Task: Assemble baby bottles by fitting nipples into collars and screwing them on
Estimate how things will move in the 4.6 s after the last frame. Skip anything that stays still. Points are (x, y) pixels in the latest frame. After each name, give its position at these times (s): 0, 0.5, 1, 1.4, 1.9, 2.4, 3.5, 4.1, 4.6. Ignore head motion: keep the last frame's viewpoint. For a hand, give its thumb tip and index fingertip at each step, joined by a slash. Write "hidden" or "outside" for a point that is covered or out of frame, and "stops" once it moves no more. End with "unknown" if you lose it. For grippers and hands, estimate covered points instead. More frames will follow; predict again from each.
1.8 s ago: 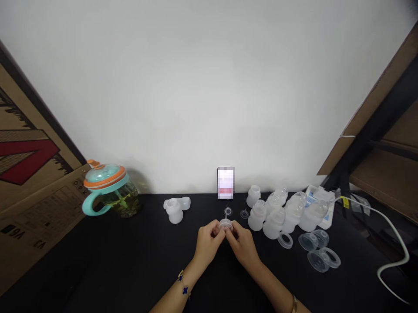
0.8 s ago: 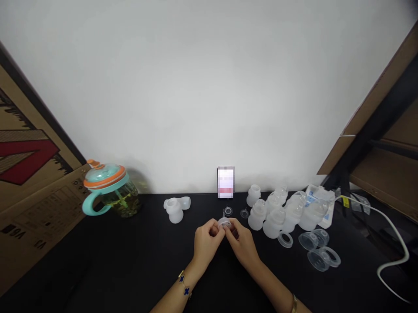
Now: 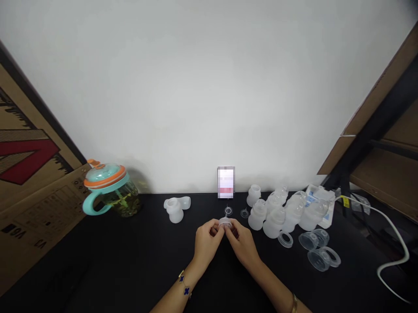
left hand: (224, 225)/(224, 230) (225, 225)/(222, 233) (224, 224)/(220, 235) (224, 225)/(219, 235) (224, 226)/(220, 236) (224, 225)/(220, 236) (225, 225)/(223, 226) (224, 224)/(222, 227) (222, 222)/(223, 221)

